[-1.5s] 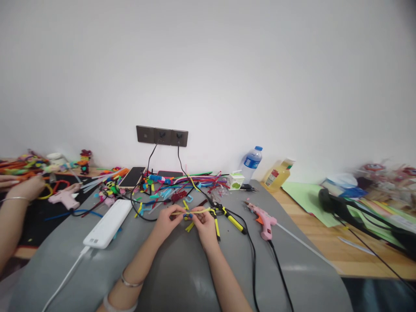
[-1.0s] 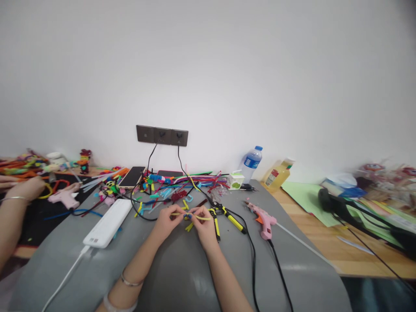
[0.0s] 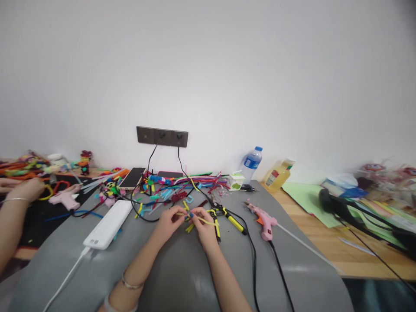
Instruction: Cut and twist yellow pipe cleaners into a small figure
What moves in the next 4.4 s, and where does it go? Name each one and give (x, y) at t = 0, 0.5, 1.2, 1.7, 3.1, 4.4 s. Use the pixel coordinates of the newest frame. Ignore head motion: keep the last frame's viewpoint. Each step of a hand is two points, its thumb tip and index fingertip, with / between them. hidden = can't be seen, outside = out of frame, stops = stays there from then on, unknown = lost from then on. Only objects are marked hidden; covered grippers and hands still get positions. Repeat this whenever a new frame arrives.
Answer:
long yellow pipe cleaner: (195, 216) (200, 211) (205, 211) (205, 211) (203, 212) (200, 214)
left hand: (184, 216)/(186, 216) (184, 215)/(187, 215) (182, 216)/(185, 216) (181, 214)/(186, 213) (182, 220)/(188, 208) (182, 214)/(180, 206)
right hand: (190, 215)/(191, 214) (193, 213)/(193, 211) (200, 210)/(201, 210) (200, 210)/(200, 211) (198, 210)/(199, 212) (195, 213)/(197, 216)

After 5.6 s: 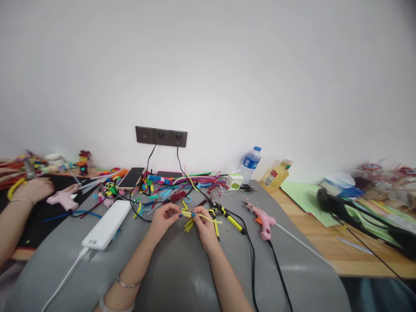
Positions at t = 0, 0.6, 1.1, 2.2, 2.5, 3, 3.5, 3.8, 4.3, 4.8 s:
left hand: (181, 214)/(179, 212) (182, 214)/(179, 212) (181, 214)/(178, 213) (183, 215)/(180, 215) (183, 214)/(180, 213) (183, 216)/(184, 219) (183, 217)/(182, 220) (185, 225)/(183, 228) (183, 230)/(182, 232) (185, 224)/(186, 224)

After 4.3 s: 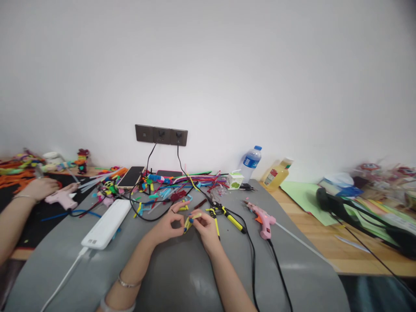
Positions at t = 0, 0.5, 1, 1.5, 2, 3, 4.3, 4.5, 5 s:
left hand: (184, 229)/(183, 232) (185, 223)/(186, 223) (186, 218)/(185, 221) (183, 215)/(182, 216) (183, 216)/(181, 215) (184, 218)/(182, 219) (188, 228)/(184, 225) (189, 231)/(183, 224) (189, 230)/(185, 227)
right hand: (191, 218)/(190, 219) (194, 215)/(196, 211) (194, 214)/(196, 212) (189, 218)/(192, 218) (189, 220)/(188, 220) (188, 222)/(188, 222) (191, 221)/(190, 221) (190, 222)/(189, 222) (189, 220)/(189, 215)

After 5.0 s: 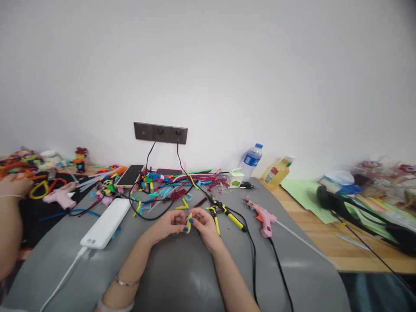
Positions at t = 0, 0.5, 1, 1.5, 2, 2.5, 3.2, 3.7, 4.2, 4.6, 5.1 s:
left hand: (189, 229)/(185, 226) (187, 220)/(186, 216) (188, 219)/(184, 221) (186, 217)/(183, 223) (186, 216)/(184, 223) (184, 215)/(184, 224) (186, 218)/(184, 228) (185, 216)/(188, 222) (186, 218)/(186, 226) (185, 218)/(185, 226) (186, 217)/(183, 227)

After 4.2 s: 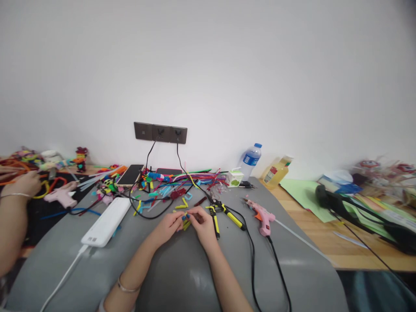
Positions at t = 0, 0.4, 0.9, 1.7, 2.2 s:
left hand: (185, 216)/(186, 225) (184, 217)/(184, 225) (185, 216)/(182, 226) (186, 217)/(187, 219) (183, 215)/(183, 213)

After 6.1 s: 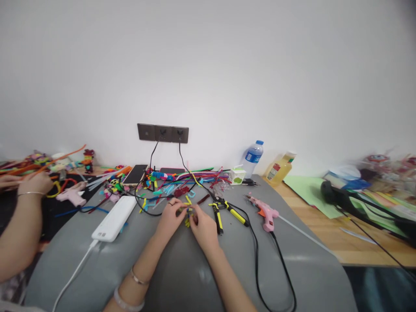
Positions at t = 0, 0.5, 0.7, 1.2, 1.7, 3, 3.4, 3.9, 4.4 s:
folded yellow pipe cleaner piece: (155, 184) (167, 190) (172, 192) (186, 199) (189, 204) (195, 201) stops
left hand: (183, 207)/(186, 206) (163, 186)/(160, 187) (158, 187)/(159, 189) (180, 204)/(179, 202) (181, 207)/(184, 205) (186, 210)/(188, 208) (184, 209)/(187, 209) stops
right hand: (194, 216)/(190, 209) (195, 217)/(190, 214) (195, 216)/(190, 214) (195, 204)/(192, 197) (195, 208)/(191, 204) (196, 202)/(197, 200) (196, 204)/(198, 201) (190, 206)/(189, 202) (192, 205)/(194, 198)

